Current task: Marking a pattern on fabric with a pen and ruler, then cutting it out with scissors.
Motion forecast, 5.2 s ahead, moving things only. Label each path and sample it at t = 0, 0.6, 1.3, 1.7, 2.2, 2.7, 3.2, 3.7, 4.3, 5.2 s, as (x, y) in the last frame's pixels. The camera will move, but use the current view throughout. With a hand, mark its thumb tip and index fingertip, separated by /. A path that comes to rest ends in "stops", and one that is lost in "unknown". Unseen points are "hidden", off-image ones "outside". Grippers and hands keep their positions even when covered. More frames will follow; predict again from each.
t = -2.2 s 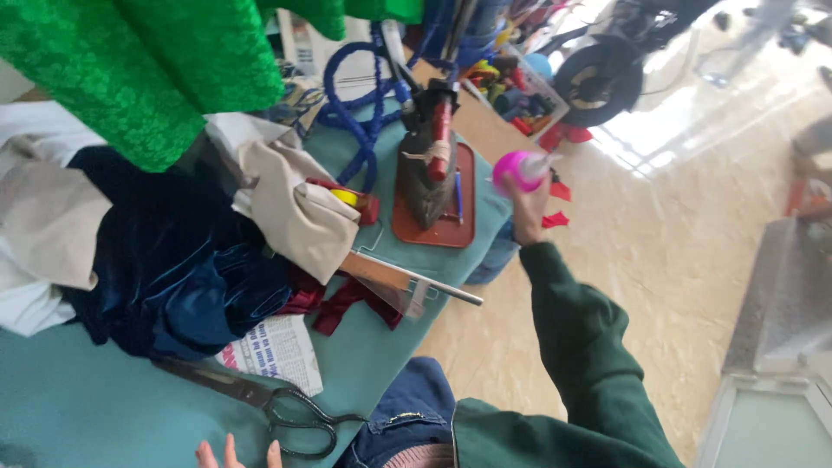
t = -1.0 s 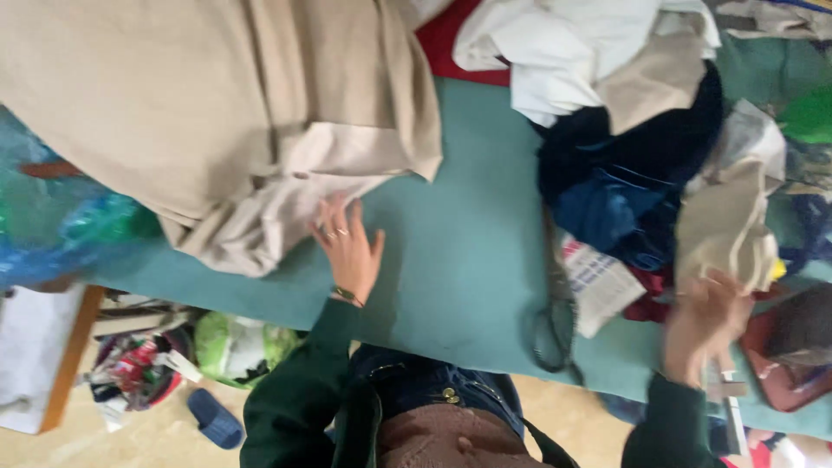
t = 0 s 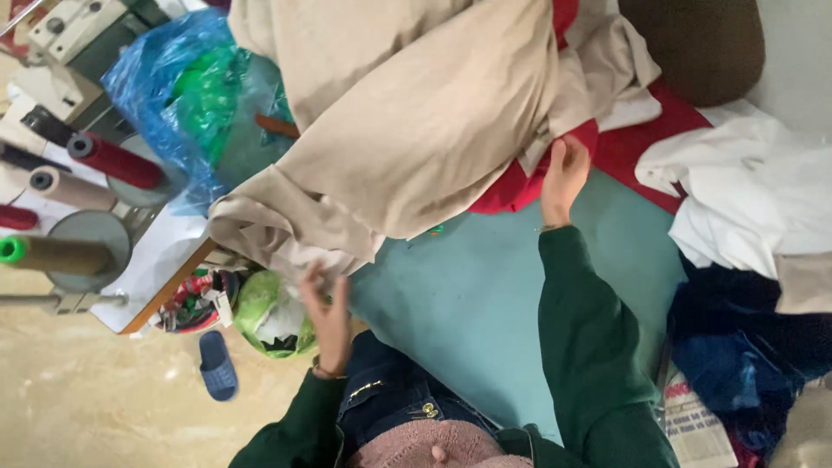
large beige fabric: (410, 130) (421, 106) (423, 157) (411, 168) (473, 166) (487, 186) (491, 236) (499, 193) (540, 201) (523, 238)
left hand: (342, 273)/(316, 260) (357, 179)/(363, 180) (370, 231)/(390, 226) (428, 253)/(420, 258) (387, 193)/(392, 173) (419, 219)/(411, 204) (364, 342)/(372, 330) (428, 216)/(402, 217) (428, 186)/(436, 182) (399, 302)/(382, 287)
right hand: (560, 140)/(565, 139) (642, 72)/(604, 51) (652, 291)/(589, 269) (555, 246)/(572, 236) (787, 192)/(789, 193) (778, 399)/(826, 399) (678, 357)/(635, 329) (667, 304)/(639, 304) outside/(829, 346) (723, 440)/(765, 448)

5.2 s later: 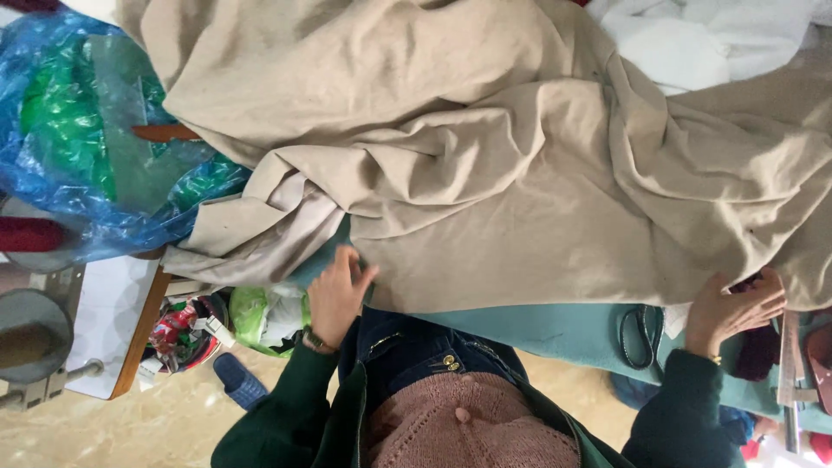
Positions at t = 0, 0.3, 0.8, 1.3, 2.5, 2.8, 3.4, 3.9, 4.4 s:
large beige fabric: (481, 156) (474, 153) (450, 138) (451, 139) (462, 129) stops
pale cut fabric pattern piece: (816, 244) (816, 244) (816, 244) (816, 244) (816, 244) (817, 250) outside (601, 297) (469, 255)
left hand: (378, 267)/(355, 258) (337, 177)/(322, 146) (268, 136)/(256, 133) (380, 231)/(369, 192) (535, 301)/(538, 261) (539, 298)/(546, 263) (539, 296)/(543, 264) (543, 322)/(518, 249) (404, 250)/(404, 260)
right hand: (722, 280)/(761, 273) (563, 202)/(570, 181) (488, 140)/(504, 105) (591, 196)/(605, 178) (768, 291)/(809, 282) (768, 290)/(816, 283) outside (719, 261)/(716, 269) (499, 239)/(514, 212)

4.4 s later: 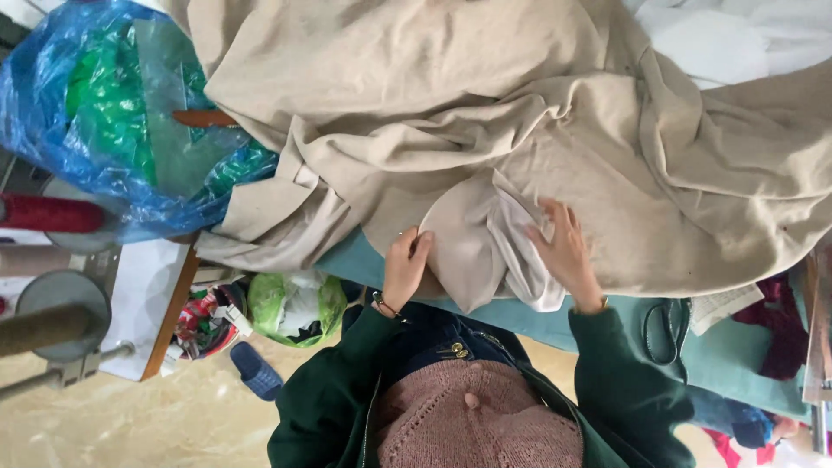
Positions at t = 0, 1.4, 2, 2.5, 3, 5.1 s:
pale cut fabric pattern piece: (491, 244) (517, 232) (551, 254) (631, 238) (642, 264) (538, 225)
left hand: (426, 237)/(426, 247) (401, 216)/(386, 199) (497, 277)/(450, 216) (549, 328)/(545, 249) (501, 261)/(516, 240) (432, 218)/(402, 186)
right hand: (525, 227)/(541, 200) (627, 205)/(633, 197) (508, 253)/(510, 235) (675, 233)/(706, 179) (736, 333)/(737, 325) unknown

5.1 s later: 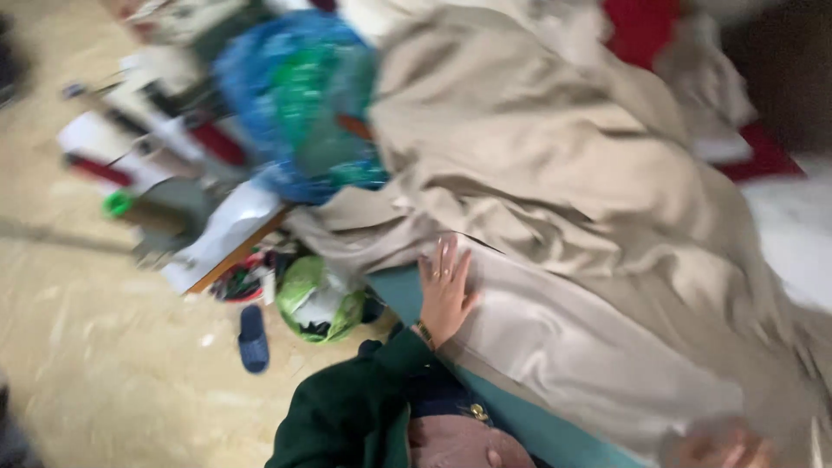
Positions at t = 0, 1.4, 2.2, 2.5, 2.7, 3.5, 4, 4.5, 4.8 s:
large beige fabric: (559, 195) (559, 195) (559, 195) (576, 222) (568, 218) (566, 202) (569, 199) (566, 206) (563, 194)
pale cut fabric pattern piece: (578, 351) (552, 341) stops
left hand: (484, 294)/(473, 254) (537, 363)/(560, 327) (529, 356)/(547, 321) (487, 338)/(496, 302) (444, 284)/(443, 255) (348, 142)/(352, 136) (366, 130)/(373, 113) (463, 244)/(473, 234) (462, 236)/(483, 219)

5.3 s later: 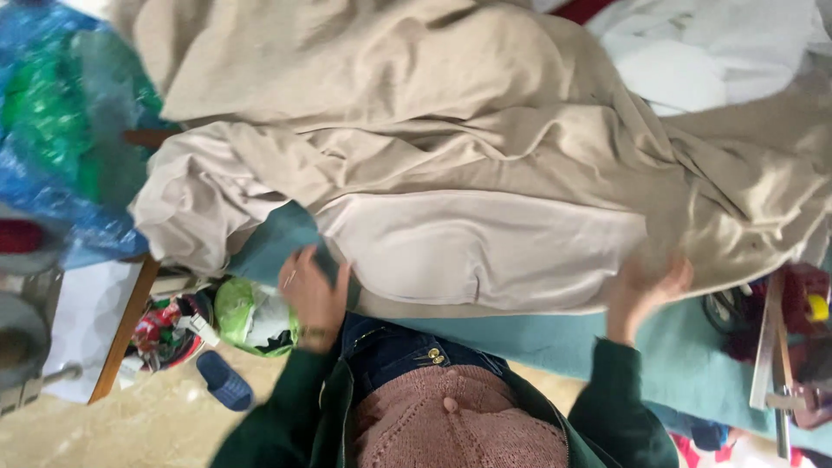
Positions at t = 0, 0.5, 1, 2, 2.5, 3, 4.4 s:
large beige fabric: (455, 110) (482, 132) (484, 144) (488, 125) (495, 120) (493, 131) (493, 131)
pale cut fabric pattern piece: (474, 250) (474, 250) (474, 250) (474, 250) (474, 250) (489, 265) (507, 260)
left hand: (351, 263)/(321, 247) (362, 298)/(352, 301) (355, 307)/(343, 312) (360, 171)/(359, 171) (363, 170)/(359, 150) (427, 230)/(434, 199) (398, 248)/(393, 228)
right hand: (628, 246)/(662, 239) (707, 273)/(709, 279) (699, 302)/(710, 311) (686, 194)/(694, 198) (659, 211)/(689, 194) (561, 225)/(570, 193) (655, 242)/(678, 227)

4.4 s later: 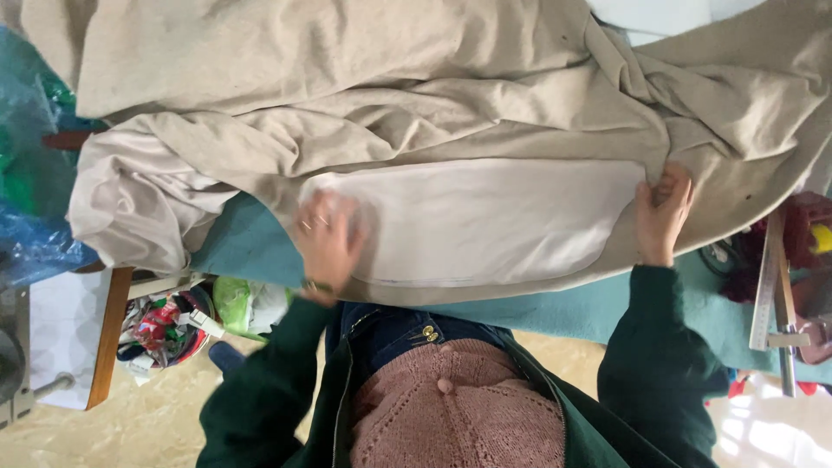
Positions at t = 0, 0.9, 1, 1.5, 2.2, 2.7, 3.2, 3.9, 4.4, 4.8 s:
large beige fabric: (429, 91) (440, 108) (442, 108) (425, 107) (405, 111) (385, 115) (414, 104) (400, 109) stops
pale cut fabric pattern piece: (481, 224) (478, 223) (478, 225) (472, 236) (465, 235) (435, 247) (456, 240) (434, 245) (420, 247) (416, 245)
left hand: (364, 224)/(355, 204) (425, 289)/(422, 290) (424, 289)/(421, 291) (427, 298)/(422, 288) (275, 196)/(273, 195) (281, 204)/(272, 209) (305, 205)/(293, 204) (309, 205)/(286, 189) (297, 205)/(276, 189) (287, 211)/(271, 189)
right hand: (641, 186)/(664, 167) (604, 248)/(615, 258) (602, 248)/(612, 258) (607, 254)/(619, 254) (608, 243)/(625, 231) (583, 237)/(602, 220) (495, 255)/(511, 237) (406, 298)/(411, 295) (398, 297)/(402, 298) (395, 297)/(399, 299)

